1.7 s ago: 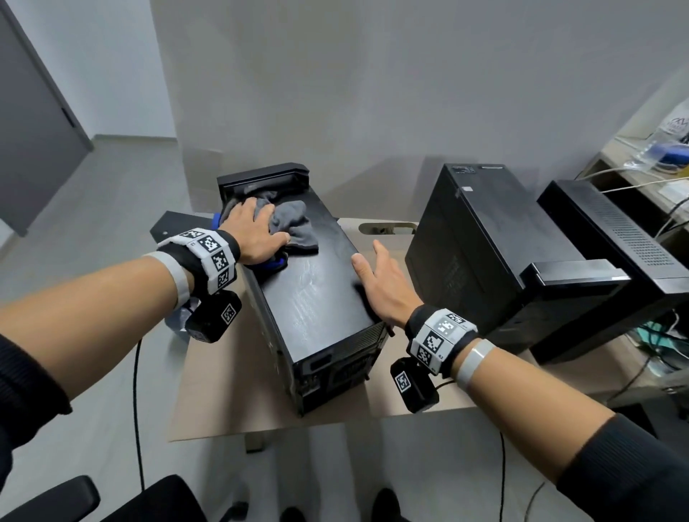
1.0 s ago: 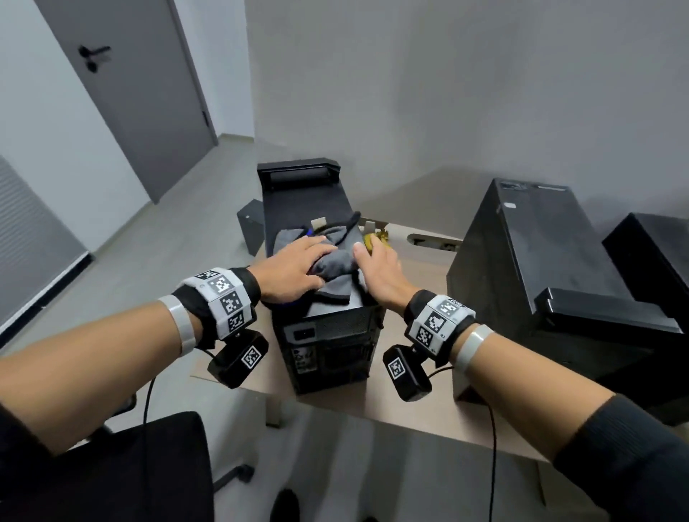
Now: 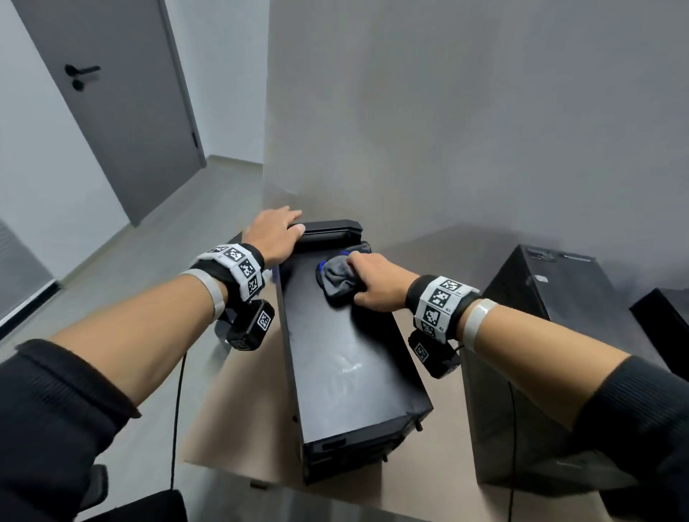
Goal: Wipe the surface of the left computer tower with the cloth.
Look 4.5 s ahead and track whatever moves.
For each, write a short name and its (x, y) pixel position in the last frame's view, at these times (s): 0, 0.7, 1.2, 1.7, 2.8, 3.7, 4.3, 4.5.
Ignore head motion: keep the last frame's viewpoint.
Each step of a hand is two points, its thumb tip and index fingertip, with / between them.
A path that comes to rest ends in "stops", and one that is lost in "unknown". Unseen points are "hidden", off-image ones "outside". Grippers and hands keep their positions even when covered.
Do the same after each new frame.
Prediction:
gray and blue cloth: (340, 274) (316, 261) (306, 256) (304, 263) (283, 274) (331, 281) (300, 227) (314, 233)
left hand: (304, 226)/(297, 217) (305, 205)/(305, 225) (307, 201)/(316, 236) (305, 204)/(314, 236) (306, 205)/(314, 236) (311, 219)/(307, 234) (278, 190)/(284, 208) (299, 198)/(292, 212)
right hand: (357, 294)/(357, 278) (326, 275)/(333, 248) (320, 270)/(321, 252) (308, 289)/(287, 258) (293, 287)/(289, 253) (349, 296)/(348, 276) (327, 235)/(308, 211) (332, 240)/(316, 219)

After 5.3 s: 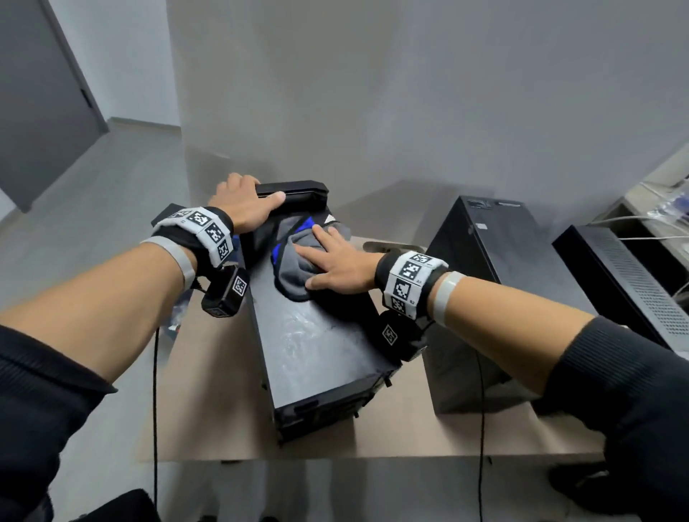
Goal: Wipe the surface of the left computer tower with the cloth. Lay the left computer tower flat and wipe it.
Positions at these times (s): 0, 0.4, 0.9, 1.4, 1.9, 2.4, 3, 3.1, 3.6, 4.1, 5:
gray and blue cloth: (300, 260) (330, 327) (385, 355) (402, 420) (391, 384) (377, 371) (354, 371) (340, 385) (366, 370) (406, 366) (391, 368)
black computer tower with handle and side vent: (314, 314) (314, 314) (314, 314) (314, 314) (314, 314) (314, 314) (239, 328) (225, 327) (256, 330) (303, 333) (301, 342)
left hand: (281, 193)/(256, 189) (305, 234)/(257, 189) (368, 313)/(255, 302) (402, 316)/(270, 294) unknown
right hand: (306, 285)/(294, 245) (347, 355)/(329, 321) (402, 378)/(393, 359) (416, 414)/(403, 403) (393, 391)/(384, 381) (360, 399)/(369, 354) (351, 354)/(351, 352) (330, 363)/(326, 366) (355, 357)/(354, 358) (401, 352)/(400, 352) (386, 398)/(392, 368)

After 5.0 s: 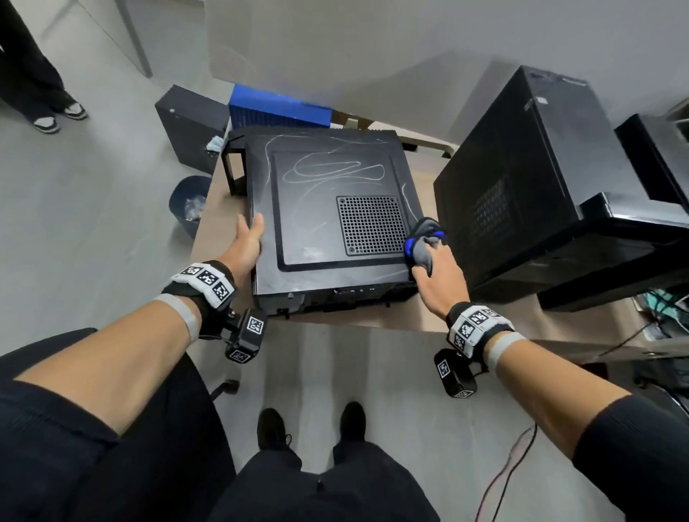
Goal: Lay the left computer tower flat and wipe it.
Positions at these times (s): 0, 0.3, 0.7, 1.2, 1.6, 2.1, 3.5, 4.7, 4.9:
gray and blue cloth: (424, 243) (408, 266) (286, 275) (316, 271) (307, 198) (288, 194) (384, 187) (399, 230) (399, 248)
left hand: (259, 214)/(241, 215) (264, 219)/(239, 214) (254, 209)/(253, 224) (249, 239)/(255, 240) (254, 240)/(264, 231) (253, 243)/(255, 225) (287, 172)/(246, 195) (288, 189)/(243, 191) (293, 187)/(248, 190)
right hand: (418, 269)/(424, 244) (394, 295)/(402, 279) (292, 321)/(272, 295) (337, 318)/(312, 288) (301, 216)/(296, 185) (286, 220)/(277, 188) (363, 201)/(375, 173) (390, 247)/(404, 221) (396, 264)/(406, 239)

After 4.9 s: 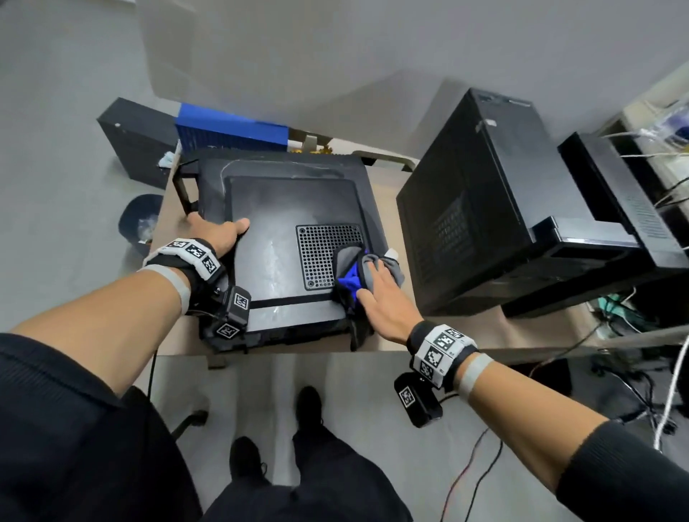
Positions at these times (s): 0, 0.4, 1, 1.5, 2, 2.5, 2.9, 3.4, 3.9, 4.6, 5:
gray and blue cloth: (363, 273) (347, 191) (356, 225) (268, 268) (353, 240) (316, 165) (315, 183) (309, 182) (224, 170) (233, 184) (210, 165)
left hand: (248, 215)/(200, 218) (245, 222)/(213, 217) (242, 220)/(200, 220) (247, 215)/(205, 221) (252, 215)/(205, 225) (257, 220)/(191, 199) (258, 219)/(190, 197) (257, 220)/(187, 197) (254, 222)/(189, 204) (259, 242)/(190, 215) (253, 246)/(186, 218)
right hand: (361, 291)/(370, 262) (325, 206)/(350, 181) (352, 243)/(372, 215) (256, 322)/(253, 273) (351, 260)/(364, 228) (300, 180)/(313, 153) (313, 197)/(314, 177) (313, 195)/(310, 173) (226, 189)/(210, 160) (245, 201)/(223, 180) (202, 183)/(196, 153)

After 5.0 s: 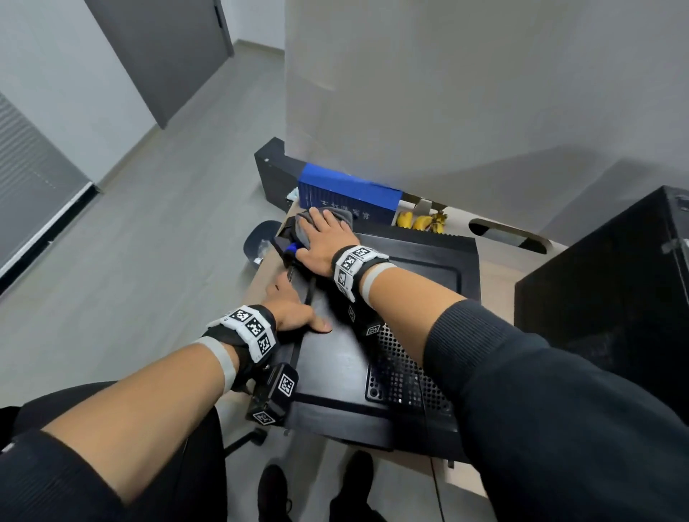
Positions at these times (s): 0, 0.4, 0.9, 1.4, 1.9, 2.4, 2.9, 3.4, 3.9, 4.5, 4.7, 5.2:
gray and blue cloth: (310, 231) (399, 241) (308, 232) (329, 229) (444, 245) (446, 241) (459, 369) (461, 328) (446, 433) (274, 390) (286, 324) (319, 316)
left hand: (327, 324)/(277, 278) (327, 323)/(281, 279) (328, 323)/(279, 275) (327, 324)/(278, 278) (330, 324)/(288, 279) (330, 323)/(288, 278) (334, 322)/(289, 276) (334, 348)/(278, 293) (333, 353)/(274, 306) (293, 322)/(293, 321) (275, 310)/(284, 294) (320, 337)/(316, 291)
right hand: (297, 250)/(302, 218) (384, 254)/(403, 229) (296, 252)/(291, 230) (322, 244)/(327, 216) (424, 259)/(458, 242) (433, 248)/(462, 233) (475, 404)/(474, 359) (472, 358)/(476, 317) (462, 461)/(469, 443) (274, 400)/(286, 398) (263, 361)/(266, 349) (384, 345)/(408, 311)

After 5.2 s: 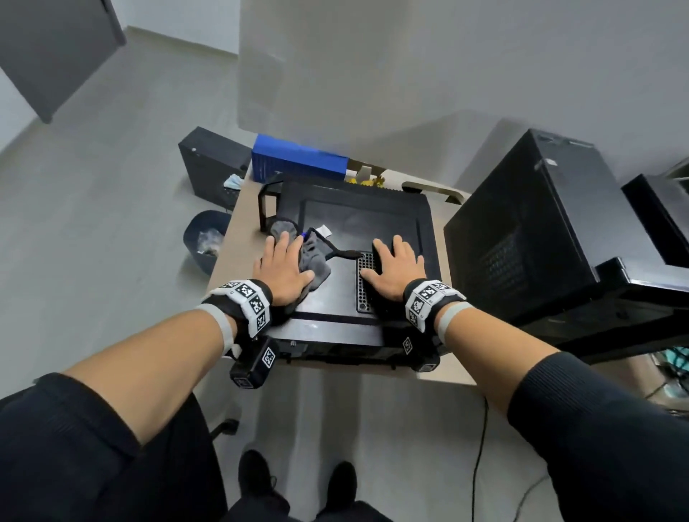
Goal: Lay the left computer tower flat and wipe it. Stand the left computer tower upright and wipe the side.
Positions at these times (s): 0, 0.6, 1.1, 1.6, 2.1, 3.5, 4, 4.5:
gray and blue cloth: (305, 256) (309, 207) (299, 274) (267, 309) (266, 301) (227, 396) (201, 319) (336, 273)
black computer tower with handle and side vent: (347, 267) (347, 267) (347, 267) (357, 272) (350, 269) (319, 300) (306, 262) (372, 258)
left hand: (309, 272)/(298, 236) (314, 222)/(307, 191) (301, 293)/(288, 255) (264, 306)/(251, 310) (268, 285)/(279, 299) (241, 375)/(263, 383) (209, 331)/(213, 328) (355, 270)/(314, 266)
right hand: (364, 268)/(377, 242) (363, 269)/(378, 241) (370, 278)/(379, 251) (427, 301)/(443, 293) (440, 292)/(434, 305) (424, 305)/(417, 312) (409, 306)/(395, 316) (464, 281)/(430, 280)

